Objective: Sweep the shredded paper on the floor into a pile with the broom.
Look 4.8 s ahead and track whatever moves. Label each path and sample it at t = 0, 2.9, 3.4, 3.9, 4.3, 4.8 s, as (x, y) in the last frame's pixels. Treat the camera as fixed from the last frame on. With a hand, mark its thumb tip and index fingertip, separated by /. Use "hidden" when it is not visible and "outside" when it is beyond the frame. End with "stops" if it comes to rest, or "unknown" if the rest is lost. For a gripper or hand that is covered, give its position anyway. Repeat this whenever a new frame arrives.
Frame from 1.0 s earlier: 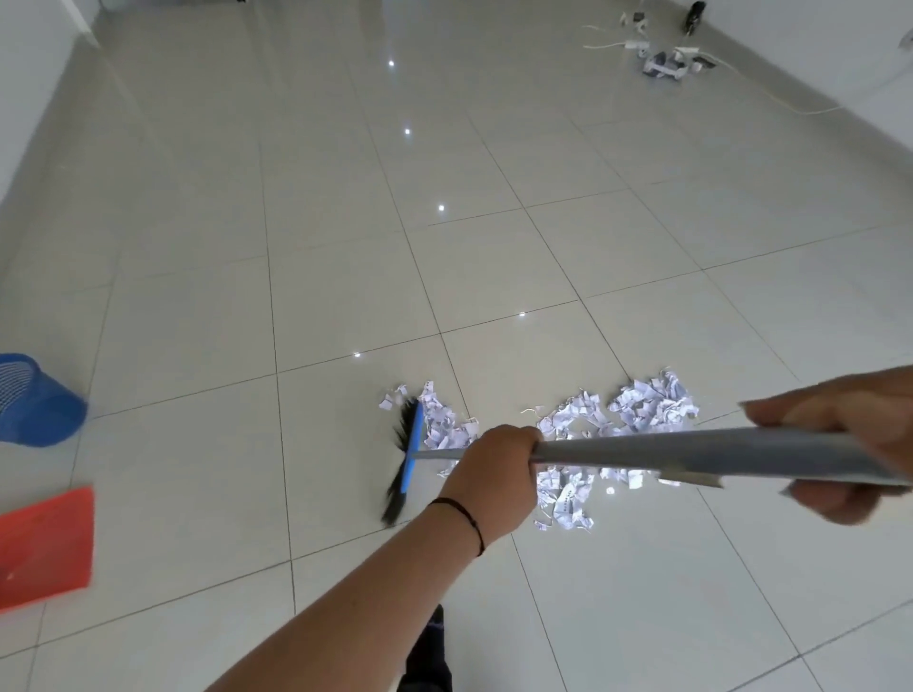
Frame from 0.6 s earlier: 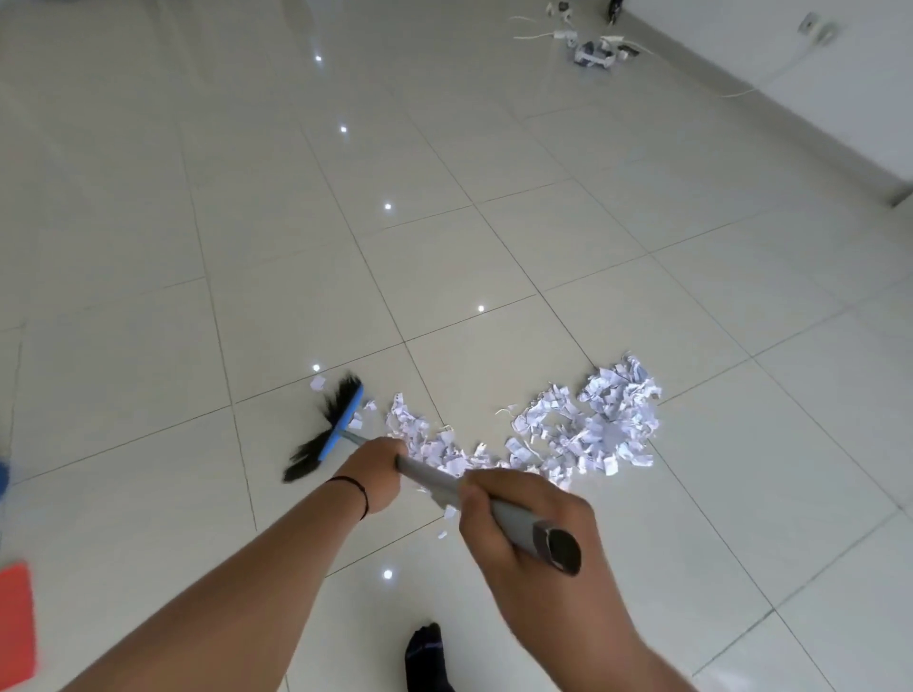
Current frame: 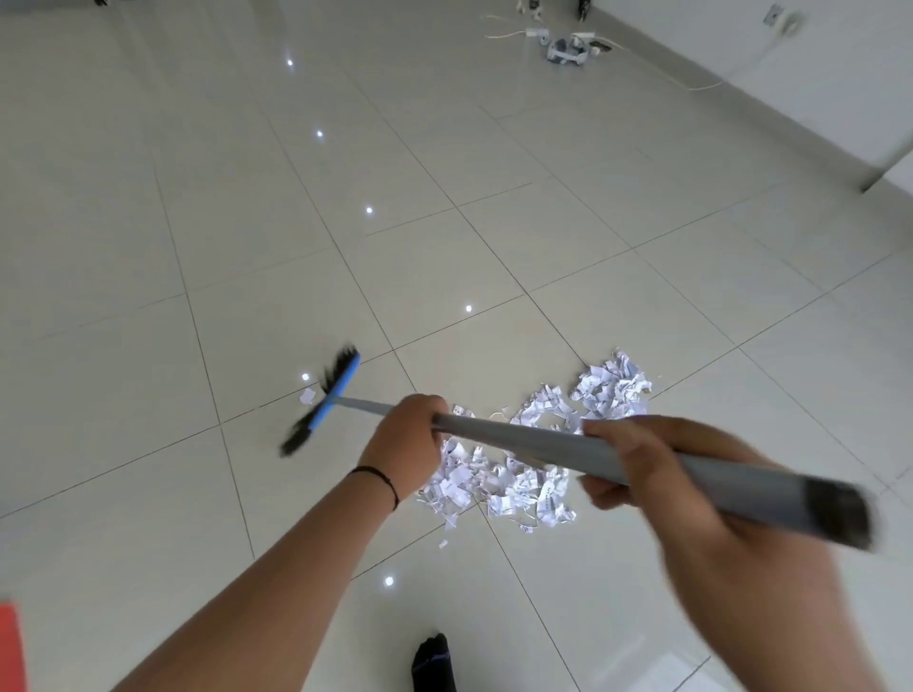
broom with grey handle and blue head: (464, 428) (896, 503) (759, 455) (776, 329) (807, 281) (782, 215)
pile of shredded white paper: (531, 464) (788, 466) (774, 404) (749, 340) (578, 427) (578, 427)
left hand: (427, 425)/(440, 433) (848, 503)/(863, 509) (641, 457)/(660, 465) (714, 346)/(727, 337) (787, 305)/(799, 308) (782, 181)/(795, 174)

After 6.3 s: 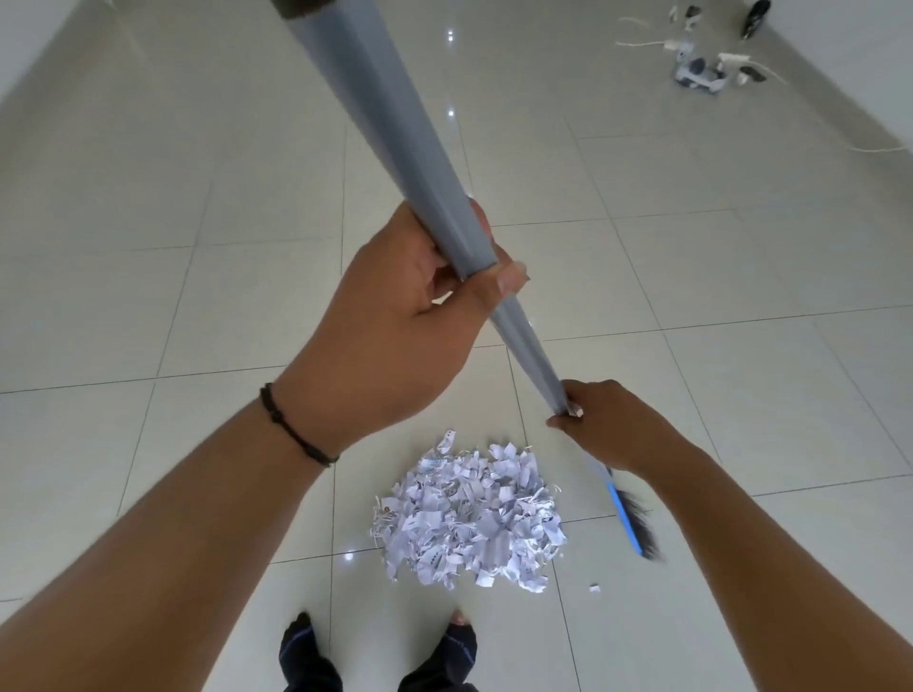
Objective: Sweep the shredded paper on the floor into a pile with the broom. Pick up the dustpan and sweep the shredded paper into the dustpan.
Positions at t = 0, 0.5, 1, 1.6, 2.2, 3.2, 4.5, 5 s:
broom with grey handle and blue head: (535, 362) (525, 442) (269, 459) (190, 532) (317, 435) (201, 495) outside outside
pile of shredded white paper: (468, 514) (465, 520) (396, 542) (375, 540) (397, 537) (387, 546) (301, 529) (301, 529)
left hand: (528, 262)/(499, 238) (529, 389)/(511, 382) (141, 392)/(95, 380) (6, 499)/outside (184, 432)/(173, 430) (30, 497)/(14, 506) outside outside
right hand: (550, 416)/(554, 412) (531, 487)/(535, 485) (331, 491)/(342, 481) (275, 549)/(288, 542) (393, 442)/(398, 433) (274, 495)/(279, 491) outside outside

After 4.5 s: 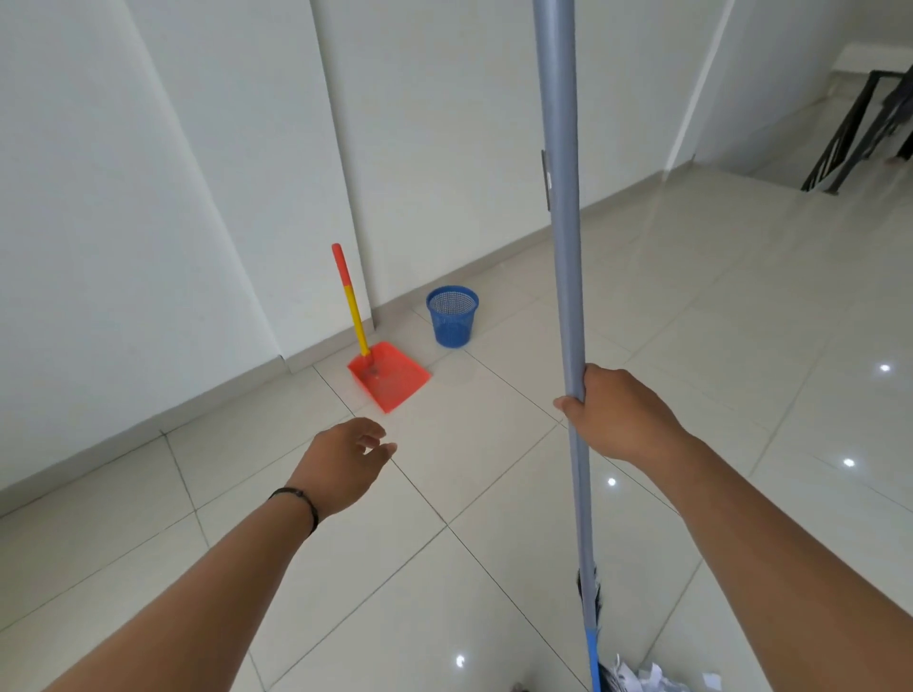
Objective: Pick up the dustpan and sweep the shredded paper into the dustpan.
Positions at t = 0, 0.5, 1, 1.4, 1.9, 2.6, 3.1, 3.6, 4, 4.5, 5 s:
broom with grey handle and blue head: (573, 357) (526, 226) (435, 178) (408, 160) (405, 152) (389, 183) (409, 184) (523, 174) (610, 238) (680, 365) (706, 438)
red dustpan with yellow handle: (385, 374) (385, 374) (385, 374) (385, 374) (385, 374) (385, 374) (385, 376) (427, 373) (501, 390) (579, 462) (629, 499)
left hand: (391, 441)/(386, 434) (391, 313)/(384, 314) (338, 258)/(330, 258) (331, 227)/(323, 226) (347, 222)/(333, 223) (347, 252)/(327, 254) (361, 253)/(356, 249) (433, 238)/(427, 234) (509, 250)/(500, 242) (623, 304)/(618, 299) (733, 359)/(733, 356)
right hand: (558, 392)/(575, 394) (508, 245)/(525, 253) (423, 190)/(436, 199) (397, 173)/(407, 178) (397, 162)/(406, 166) (380, 191)/(387, 193) (402, 195)/(405, 191) (506, 185)/(508, 188) (590, 243)/(585, 251) (663, 359)/(651, 366) (715, 433)/(699, 436)

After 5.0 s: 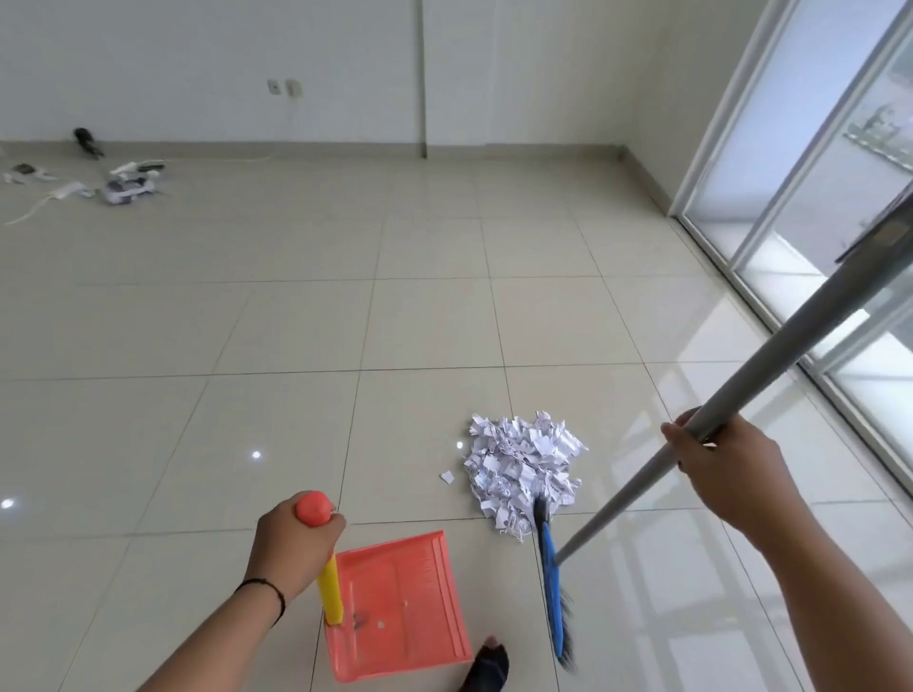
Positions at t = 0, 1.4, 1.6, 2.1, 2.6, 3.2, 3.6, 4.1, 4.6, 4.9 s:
broom with grey handle and blue head: (706, 421) (596, 347) (596, 354) (575, 342) (548, 336) (544, 351) (544, 336) (551, 384) (528, 349) (522, 289)
red dustpan with yellow handle: (391, 605) (414, 463) (413, 463) (444, 487) (453, 481) (449, 489) (444, 481) (439, 498) (444, 501) (441, 491)
pile of shredded white paper: (519, 468) (519, 468) (519, 468) (494, 335) (481, 325) (472, 342) (447, 337) (437, 371) (435, 352) (426, 311)
left hand: (335, 524)/(337, 525) (417, 357)/(419, 352) (419, 363)/(420, 358) (450, 372)/(452, 368) (452, 377)/(455, 368) (438, 382)/(438, 381) (426, 384)/(427, 377) (412, 399)/(413, 391) (420, 402)/(422, 393) (402, 389)/(402, 377)
right hand: (670, 425)/(672, 440) (609, 342)/(599, 333) (610, 349)/(600, 350) (588, 337)/(579, 341) (557, 333)/(552, 335) (555, 354)/(549, 351) (556, 335)/(553, 332) (563, 384)/(555, 382) (547, 347)/(538, 344) (544, 273)/(547, 274)

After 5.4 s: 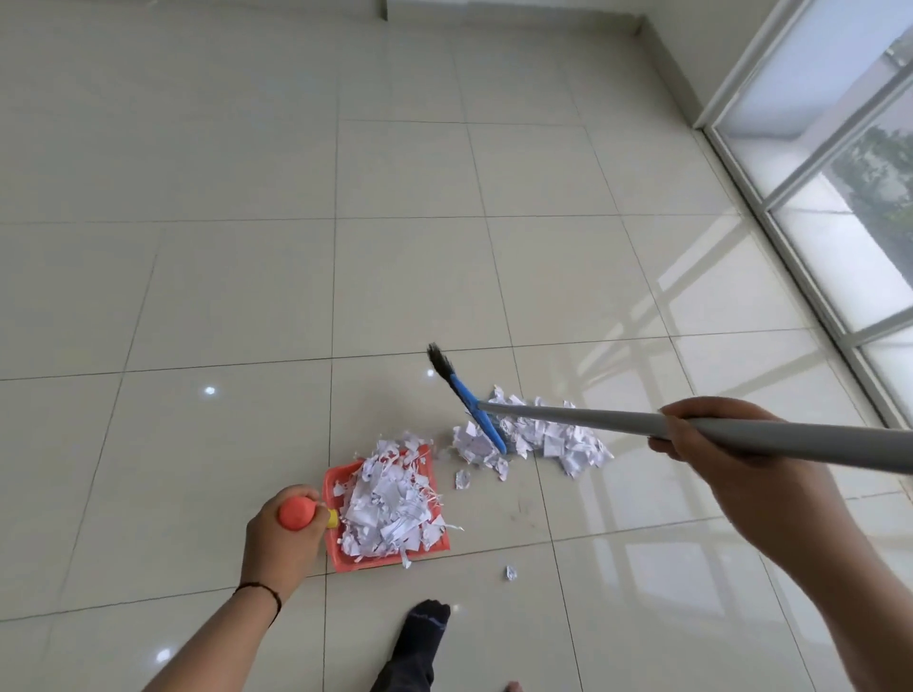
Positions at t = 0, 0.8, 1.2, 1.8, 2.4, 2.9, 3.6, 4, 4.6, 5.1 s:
broom with grey handle and blue head: (635, 424) (501, 393) (465, 431) (522, 441) (571, 443) (614, 476) outside outside hidden hidden
red dustpan with yellow handle: (379, 508) (339, 497) (312, 508) (363, 488) (387, 499) (406, 504) (487, 540) outside outside outside
pile of shredded white paper: (388, 502) (355, 498) (330, 510) (378, 492) (399, 503) (418, 506) (489, 514) (604, 634) outside outside
left hand: (323, 511)/(322, 500) (276, 495)/(273, 484) (250, 501)/(249, 490) (318, 484)/(318, 472) (347, 496)/(349, 485) (371, 503)/(373, 493) (422, 477)/(421, 459) (528, 564)/(530, 572) outside outside
right hand: (667, 426)/(661, 421) (525, 408)/(515, 399) (483, 441)/(469, 431) (543, 445)/(530, 439) (600, 445)/(590, 430) (656, 464)/(645, 465) outside outside unknown

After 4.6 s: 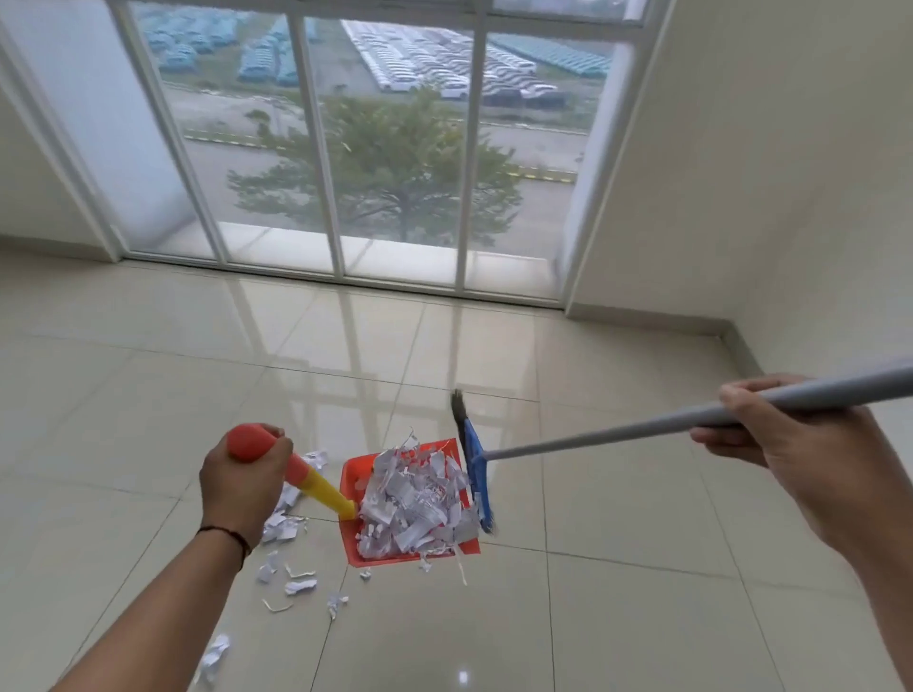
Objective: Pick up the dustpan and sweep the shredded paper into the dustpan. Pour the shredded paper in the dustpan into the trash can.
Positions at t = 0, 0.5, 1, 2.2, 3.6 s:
broom with grey handle and blue head: (663, 422) (897, 651) hidden hidden hidden
red dustpan with yellow handle: (402, 504) (437, 592) outside outside outside
pile of shredded white paper: (415, 501) (450, 593) outside outside outside
left hand: (282, 441)/(282, 434) (336, 492)/(337, 487) (572, 624)/(564, 605) outside outside
right hand: (723, 391)/(730, 401) outside unknown

